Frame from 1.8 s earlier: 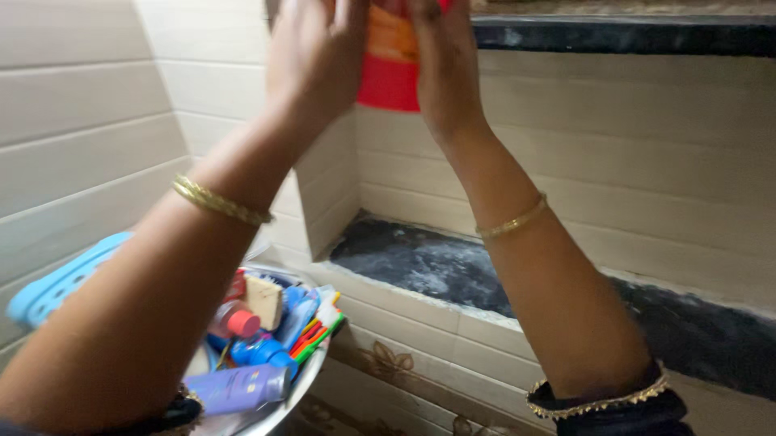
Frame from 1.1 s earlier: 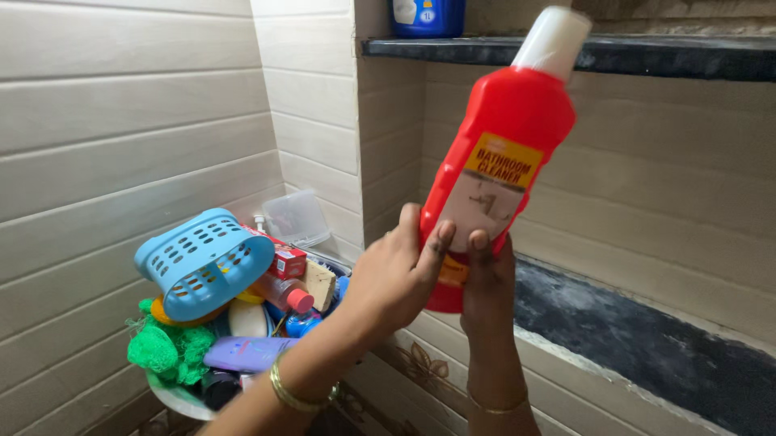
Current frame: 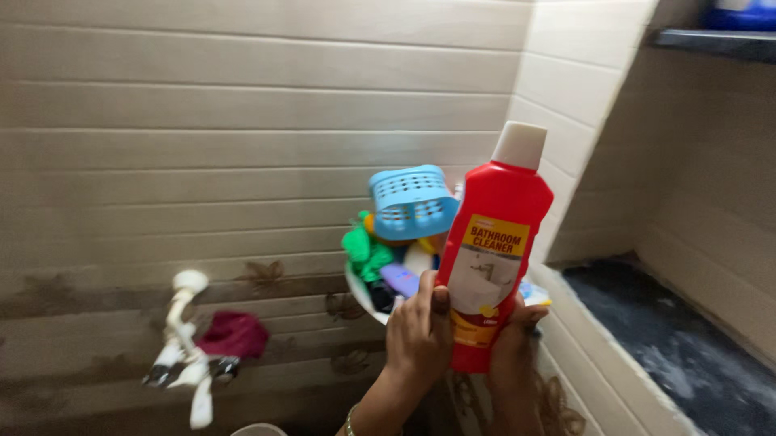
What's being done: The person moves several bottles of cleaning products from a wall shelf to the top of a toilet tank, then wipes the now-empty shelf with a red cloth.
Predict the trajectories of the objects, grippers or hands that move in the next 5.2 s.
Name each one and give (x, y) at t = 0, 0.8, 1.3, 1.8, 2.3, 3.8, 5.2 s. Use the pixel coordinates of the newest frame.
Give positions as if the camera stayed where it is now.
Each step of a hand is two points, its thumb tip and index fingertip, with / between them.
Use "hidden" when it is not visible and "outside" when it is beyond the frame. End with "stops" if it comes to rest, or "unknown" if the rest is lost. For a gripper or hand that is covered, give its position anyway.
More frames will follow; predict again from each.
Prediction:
red bathroom cleaner bottle: (492, 252) outside outside outside outside hidden hidden
left hand: (444, 283)/(443, 281) (163, 370)/(121, 350) outside outside outside unknown
right hand: (545, 305)/(495, 272) (233, 331)/(200, 303) outside outside outside unknown

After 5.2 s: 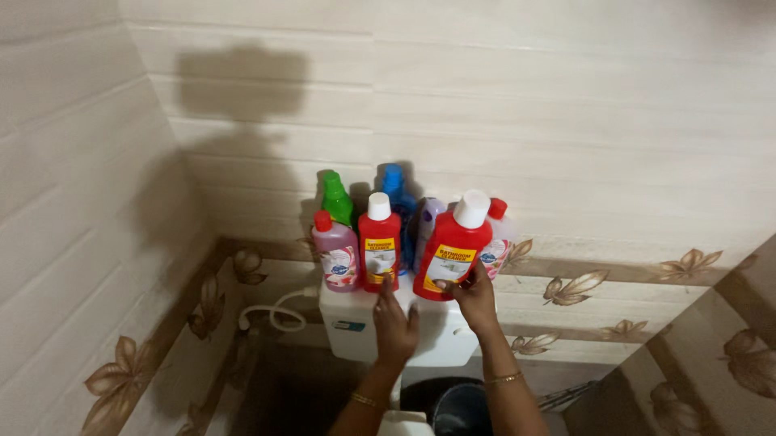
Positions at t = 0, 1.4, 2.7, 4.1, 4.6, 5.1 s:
red bathroom cleaner bottle: (453, 252) (427, 257) (411, 248) hidden hidden hidden
left hand: (416, 300)/(385, 275) (418, 324)/(404, 294) (464, 339)/(431, 288) unknown
right hand: (439, 283)/(453, 258) (422, 289)/(434, 274) (483, 348)/(539, 333) unknown

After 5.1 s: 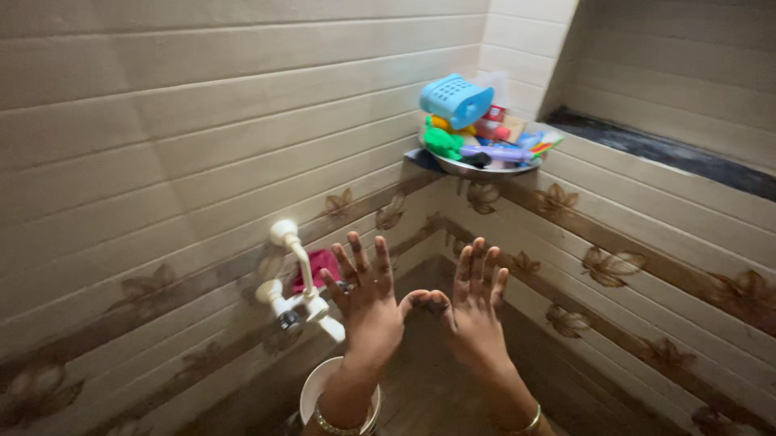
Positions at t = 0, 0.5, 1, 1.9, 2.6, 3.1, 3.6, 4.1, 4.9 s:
left hand: (424, 293)/(374, 239) (520, 267)/(485, 209) (571, 243)/(548, 194) (679, 167)/(655, 109) (707, 18)/outside outside outside outside outside
right hand: (435, 295)/(470, 250) (528, 269)/(571, 236) (582, 244)/(617, 213) (678, 178)/(722, 146) (725, 10)/outside outside outside outside outside

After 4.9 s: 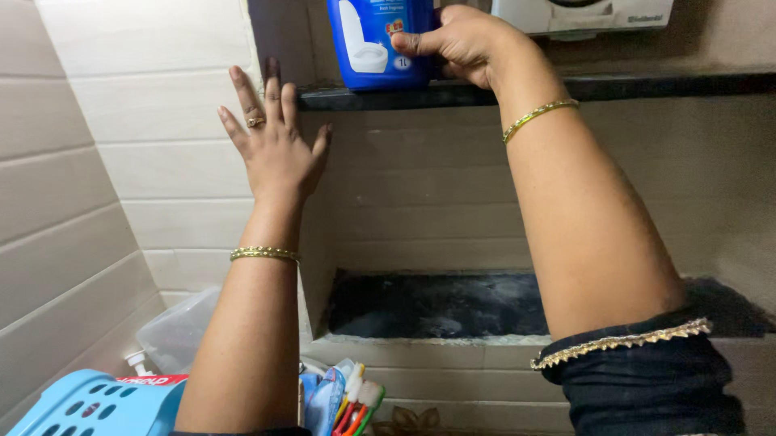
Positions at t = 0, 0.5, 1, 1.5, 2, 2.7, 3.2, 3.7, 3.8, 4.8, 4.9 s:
blue toilet cleaner bottle: (382, 30) (492, 63) hidden (453, 240) (430, 278) (407, 378) outside hidden hidden hidden hidden
left hand: (328, 129)/(283, 83) (335, 113)/(276, 77) (417, 71)/(377, 71) (407, 287)/(408, 280) (372, 332)/(396, 315) outside/(369, 430) outside unknown
right hand: (396, 43)/(401, 28) (458, 41)/(460, 24) (433, 133)/(430, 105) (485, 286)/(459, 256) (492, 305)/(447, 305) (419, 433)/(410, 381) outside unknown

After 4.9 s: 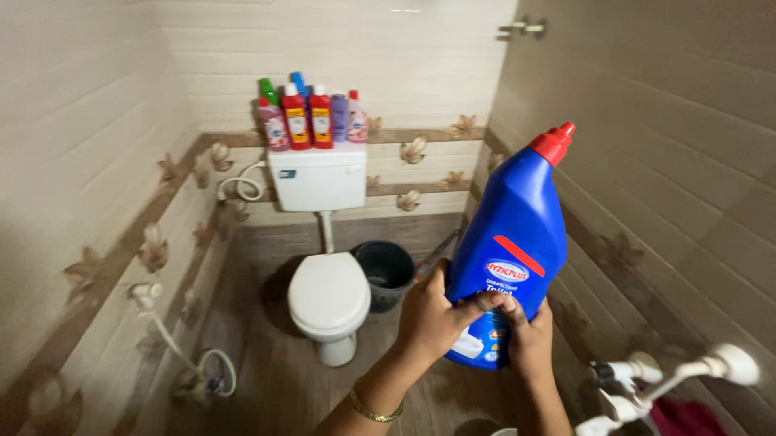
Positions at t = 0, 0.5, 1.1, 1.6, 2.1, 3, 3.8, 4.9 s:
blue toilet cleaner bottle: (509, 248) (458, 206) (403, 174) (382, 140) (410, 121) (368, 113) (347, 126) (336, 124)
left hand: (500, 299)/(461, 274) (445, 243)/(427, 230) (389, 202)/(385, 204) (375, 161)/(367, 167) (402, 134)/(389, 136) (363, 130)/(353, 122) (342, 160)/(330, 143) (335, 176)/(329, 154)
right hand: (510, 299)/(513, 283) (465, 259)/(479, 244) (413, 222)/(428, 209) (390, 188)/(395, 168) (407, 166)/(409, 152) (369, 148)/(374, 135) (346, 148)/(355, 137) (339, 146)/(348, 142)

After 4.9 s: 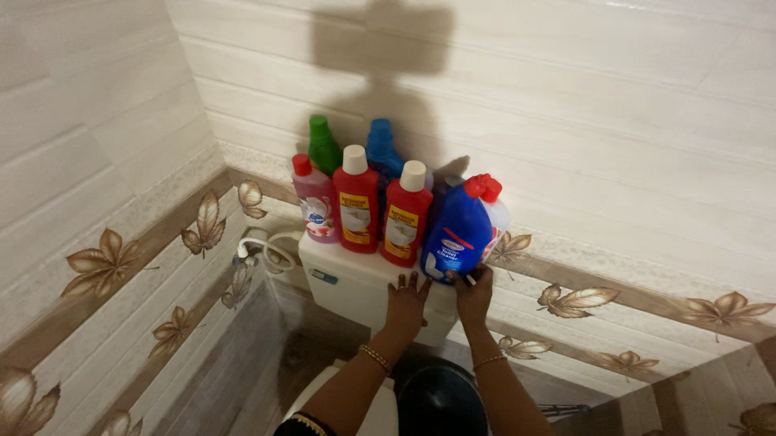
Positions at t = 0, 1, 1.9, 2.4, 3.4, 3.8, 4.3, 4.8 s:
left hand: (423, 325)/(427, 275) (442, 318)/(420, 269) outside outside unknown
right hand: (449, 273)/(472, 266) (448, 287)/(472, 272) (219, 418)/(222, 349) outside unknown

